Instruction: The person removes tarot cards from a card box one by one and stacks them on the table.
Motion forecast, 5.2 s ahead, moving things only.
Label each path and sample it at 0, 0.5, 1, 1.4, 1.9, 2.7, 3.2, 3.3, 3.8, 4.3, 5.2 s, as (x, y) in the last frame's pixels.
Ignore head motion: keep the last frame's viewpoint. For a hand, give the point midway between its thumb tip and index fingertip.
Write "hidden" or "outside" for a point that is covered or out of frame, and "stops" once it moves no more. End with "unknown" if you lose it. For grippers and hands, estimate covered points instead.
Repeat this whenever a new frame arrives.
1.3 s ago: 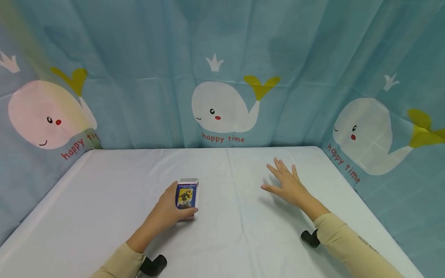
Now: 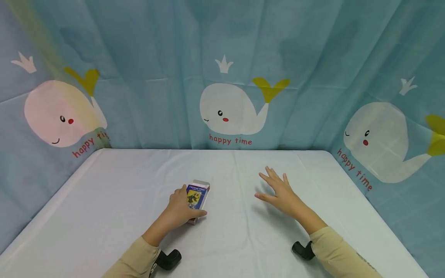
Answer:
blue tarot card box: (195, 202) (196, 201) (196, 199) (198, 198) (201, 195) (210, 198) stops
left hand: (189, 201) (192, 202) (189, 203) (191, 202) (196, 199) (206, 200) (209, 202) stops
right hand: (253, 185) (249, 183) (242, 181) (237, 182) (230, 186) (227, 198) (226, 201) (226, 201) (228, 200) (233, 197) (236, 193)

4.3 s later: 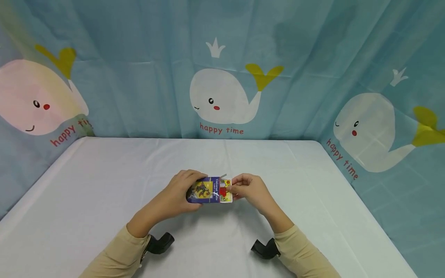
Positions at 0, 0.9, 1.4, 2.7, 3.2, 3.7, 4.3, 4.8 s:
tarot card with red-robed figure: (225, 191) (228, 192) (233, 191) (248, 168) (253, 165) (252, 171) stops
right hand: (225, 188) (228, 185) (239, 183) (261, 172) (260, 173) (257, 178) (256, 181) (255, 185)

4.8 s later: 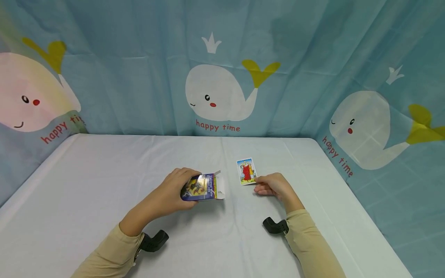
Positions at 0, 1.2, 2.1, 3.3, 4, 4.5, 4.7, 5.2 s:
right hand: (252, 183) (251, 182) (232, 179) (220, 188) (217, 190) (219, 191) (221, 189) (227, 184)

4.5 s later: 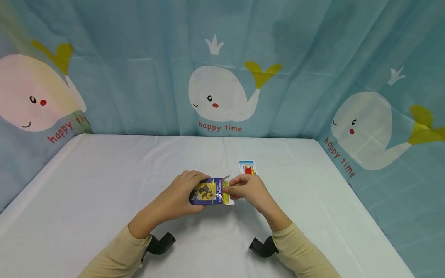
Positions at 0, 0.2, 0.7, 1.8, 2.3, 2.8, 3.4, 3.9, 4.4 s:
blue tarot card box: (207, 192) (206, 191) (205, 189) (202, 188) (204, 192) (200, 188) stops
tarot card with tree and green grass: (227, 192) (227, 192) (230, 190) (237, 188) (239, 196) (240, 186) (247, 167) (253, 162) (250, 169)
left hand: (202, 193) (202, 193) (200, 191) (198, 190) (200, 193) (196, 189) stops
right hand: (222, 190) (223, 188) (230, 183) (246, 181) (247, 189) (253, 185) (257, 176) (260, 172) (255, 177)

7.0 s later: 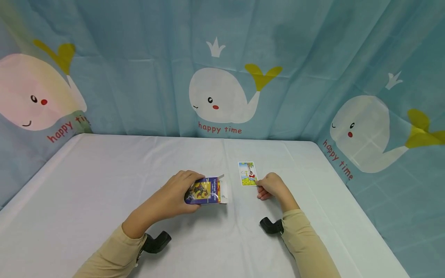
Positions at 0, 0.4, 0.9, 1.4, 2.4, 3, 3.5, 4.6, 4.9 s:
right hand: (253, 187) (254, 187) (254, 181) (241, 177) (225, 187) (224, 189) (223, 192) (230, 189) (234, 188)

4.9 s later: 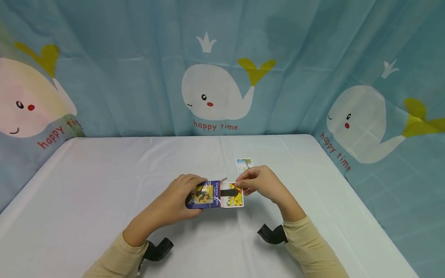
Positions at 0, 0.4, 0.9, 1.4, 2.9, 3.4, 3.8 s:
blue tarot card box: (204, 195) (203, 193) (202, 192) (200, 191) (195, 186) stops
tarot card with black-cloaked figure: (232, 195) (234, 194) (236, 193) (238, 193) (249, 163) stops
left hand: (200, 196) (198, 195) (197, 194) (196, 193) (191, 188) stops
right hand: (232, 186) (238, 186) (242, 185) (246, 187) (259, 171) (256, 170) (253, 173)

